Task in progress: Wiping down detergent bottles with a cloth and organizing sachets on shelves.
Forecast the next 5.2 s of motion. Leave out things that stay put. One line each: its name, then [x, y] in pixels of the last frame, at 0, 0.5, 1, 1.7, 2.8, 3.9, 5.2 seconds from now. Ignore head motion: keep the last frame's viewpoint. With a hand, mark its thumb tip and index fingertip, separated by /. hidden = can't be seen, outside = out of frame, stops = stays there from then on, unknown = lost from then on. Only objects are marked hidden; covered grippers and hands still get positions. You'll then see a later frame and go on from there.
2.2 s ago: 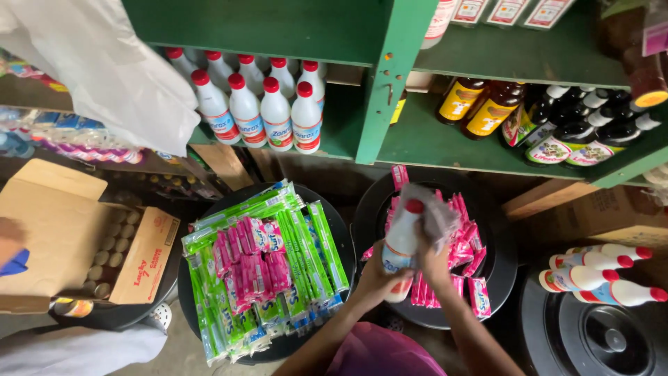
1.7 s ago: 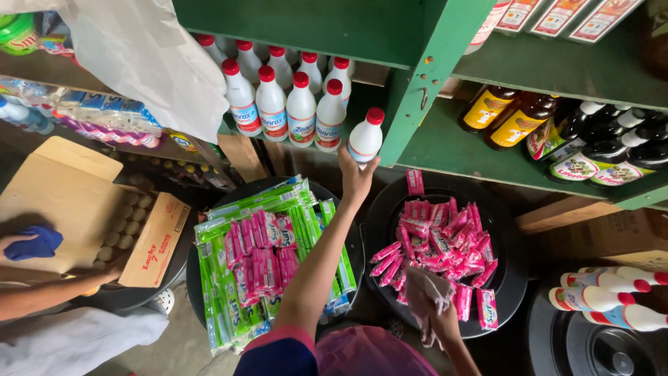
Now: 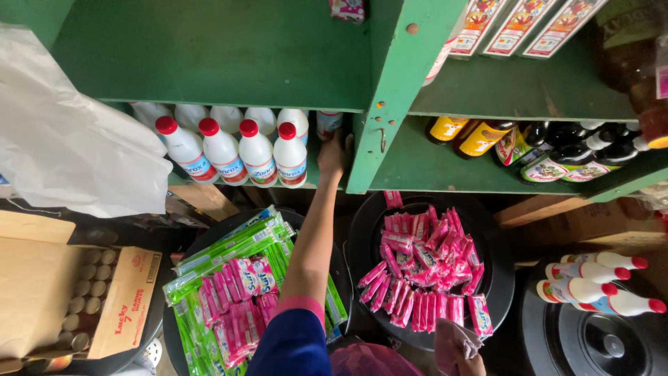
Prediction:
grey cleaning cloth: [455, 345] [456, 356] [457, 367] [530, 339] [578, 317] [432, 301] [468, 258]
white red-capped bleach bottle: [330, 122] hidden hidden hidden hidden [349, 128] [349, 128]
white red-capped bleach bottle: [572, 290] [572, 290] [572, 290] [572, 290] [572, 288] [413, 244] [430, 295]
left hand: [349, 138]/[340, 131] [322, 130]/[331, 122] [330, 142]/[330, 143] [314, 212]/[315, 206] [358, 263]/[358, 260] [385, 246]/[411, 260] [418, 269]/[434, 275]

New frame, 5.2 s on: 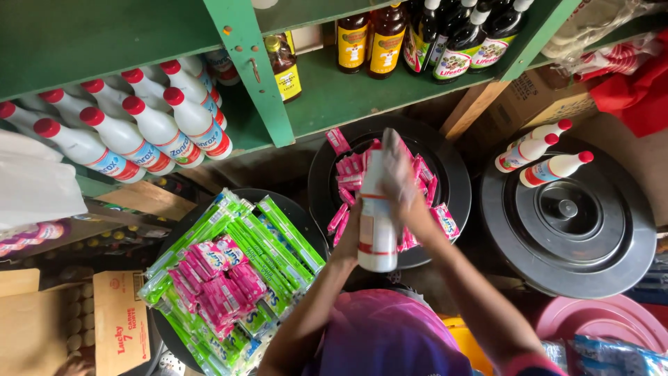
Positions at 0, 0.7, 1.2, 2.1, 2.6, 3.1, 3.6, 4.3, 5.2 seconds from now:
grey cleaning cloth: [396, 167] [361, 226] [394, 152] [391, 154] [355, 185] [390, 178] [386, 135] [380, 220] [387, 146]
white red-capped bleach bottle: [377, 214] [355, 169] [382, 226] [376, 217] [359, 195] [368, 211] [380, 197] [343, 158] [273, 168]
left hand: [361, 195]/[381, 197] [343, 176]/[364, 175] [365, 207]/[382, 212] [351, 198]/[373, 207] [349, 200]/[362, 195] [336, 197]/[367, 201] [372, 196]/[371, 193] [375, 184]/[332, 156] [300, 183]/[264, 169]
right hand: [384, 186]/[388, 141] [351, 259]/[346, 221] [393, 161]/[390, 154] [369, 175]/[383, 123] [349, 209]/[357, 166] [362, 199]/[372, 150] [367, 147]/[379, 124] [389, 186]/[379, 192] [385, 156]/[391, 150]

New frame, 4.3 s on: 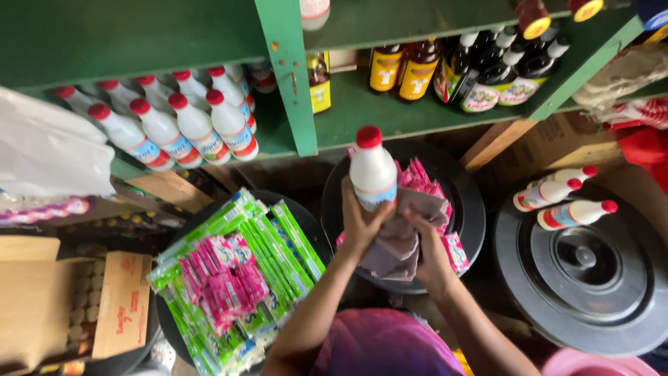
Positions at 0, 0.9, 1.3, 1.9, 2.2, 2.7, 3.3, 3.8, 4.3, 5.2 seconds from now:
grey cleaning cloth: [399, 238] [418, 167] [471, 195] [466, 228] [468, 236] [450, 242] [467, 261] [537, 252] [596, 248] [479, 260]
white red-capped bleach bottle: [373, 172] [302, 173] [276, 125] [271, 87] [273, 96] [265, 87] hidden hidden hidden hidden
white red-capped bleach bottle: [574, 214] [574, 214] [574, 214] [574, 214] [574, 214] [574, 214] [574, 214] [574, 214] [572, 216] [435, 236]
left hand: [400, 202]/[361, 169] [325, 191]/[293, 172] [292, 139]/[263, 128] [288, 99]/[260, 87] [289, 128]/[288, 123] [277, 98]/[263, 95] [276, 151]/[265, 149] [370, 256]/[368, 246] [372, 251]/[367, 238] [394, 259]/[401, 214]
right hand: [412, 207]/[401, 210] [415, 176]/[421, 171] [496, 178]/[482, 186] [486, 213]/[477, 215] [487, 223]/[478, 223] [473, 230]/[462, 229] [476, 249]/[474, 252] [544, 238]/[587, 234] [582, 212]/[596, 212] [450, 231]/[450, 217]

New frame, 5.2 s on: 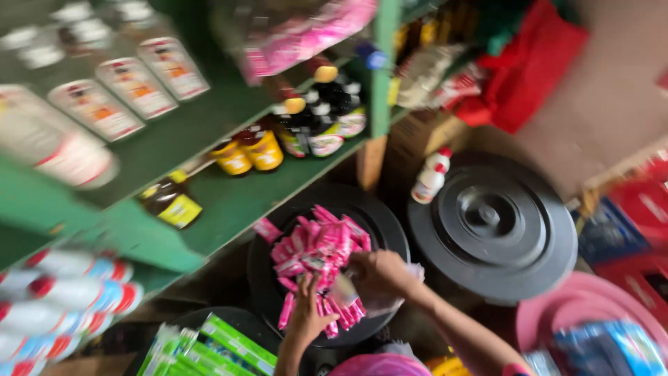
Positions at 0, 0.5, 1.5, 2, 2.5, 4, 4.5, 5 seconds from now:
grey cleaning cloth: [391, 290] [300, 241] [272, 348] [286, 256] [256, 308] [297, 241] [260, 243] [284, 318]
white red-capped bleach bottle: [347, 287] [250, 315] [238, 289] [309, 313] [242, 260] [303, 305] [297, 297] [279, 275]
left hand: [338, 318]/[318, 275] [282, 325]/[231, 312] [251, 322]/[255, 295] [280, 313]/[302, 304] [256, 306]/[261, 293] [291, 309]/[291, 275] [293, 306]/[290, 284] [251, 288]/[269, 281]
right hand: [354, 278]/[349, 263] [311, 249]/[304, 238] outside/[256, 357] [273, 249]/[272, 262] [261, 369]/[246, 326] [293, 270]/[300, 229] [253, 255]/[258, 237] [270, 345]/[283, 278]

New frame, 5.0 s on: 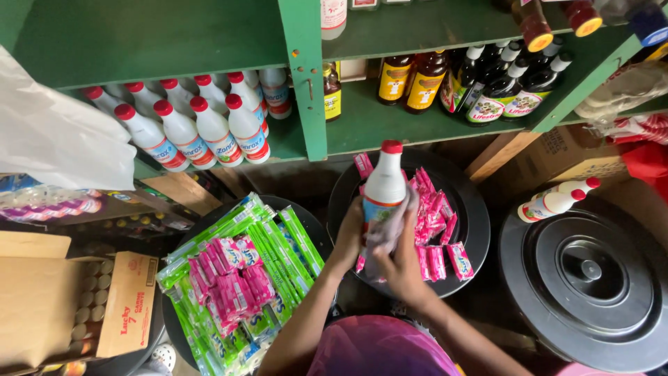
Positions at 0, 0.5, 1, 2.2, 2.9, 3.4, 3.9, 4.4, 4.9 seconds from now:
grey cleaning cloth: [392, 230] [403, 169] [376, 200] [399, 208] [420, 193] [453, 240] [444, 253] [444, 266] [443, 267]
white red-capped bleach bottle: [383, 198] [391, 233] [356, 176] [384, 258] [339, 208] [282, 130] [288, 114] [282, 104] [279, 101]
left hand: [360, 194]/[375, 198] [367, 224]/[380, 225] [352, 188]/[367, 182] [398, 275]/[400, 245] [367, 223]/[332, 203] [304, 136]/[270, 125] [305, 147]/[275, 140] [290, 136]/[279, 128] [293, 137]/[291, 129]
right hand: [367, 244]/[412, 197] [396, 161]/[391, 160] [372, 230]/[380, 184] [404, 234]/[404, 194] [426, 195]/[426, 200] [462, 227]/[456, 231] [450, 241]/[445, 248] [451, 254]/[446, 263] [450, 255]/[446, 262]

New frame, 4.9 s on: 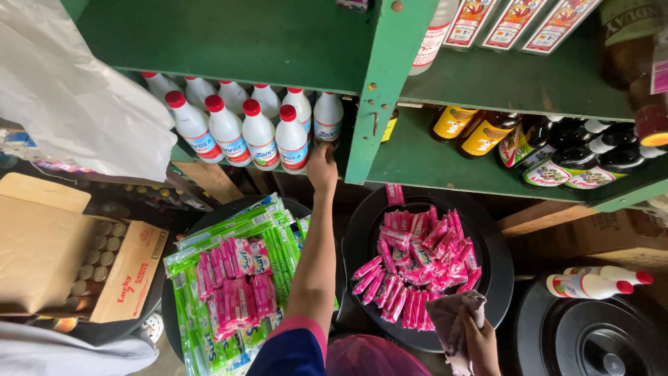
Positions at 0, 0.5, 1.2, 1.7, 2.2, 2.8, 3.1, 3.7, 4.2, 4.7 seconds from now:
grey cleaning cloth: [455, 324] [449, 328] [431, 326] [445, 311] [439, 320] [565, 307] [578, 298] [553, 292] [466, 285] [416, 287]
white red-capped bleach bottle: [587, 286] [587, 286] [587, 286] [587, 286] [587, 286] [587, 286] [589, 279] [558, 275] [425, 272] [414, 237]
left hand: [331, 152]/[331, 144] [332, 154]/[333, 144] [306, 163]/[291, 173] [324, 198]/[317, 203] [433, 341]/[456, 326] [378, 311]/[373, 296] [369, 317]/[362, 306] [395, 301]/[391, 296] [426, 292]/[416, 253] [399, 253]/[407, 238]
right hand: [465, 313]/[458, 318] [457, 317]/[453, 320] [439, 313]/[435, 316] [480, 320]/[465, 301] [459, 306]/[437, 303] [587, 288]/[611, 287] [594, 279]/[601, 276] [568, 277]/[565, 272] [454, 272]/[456, 253] [401, 314]/[407, 283]

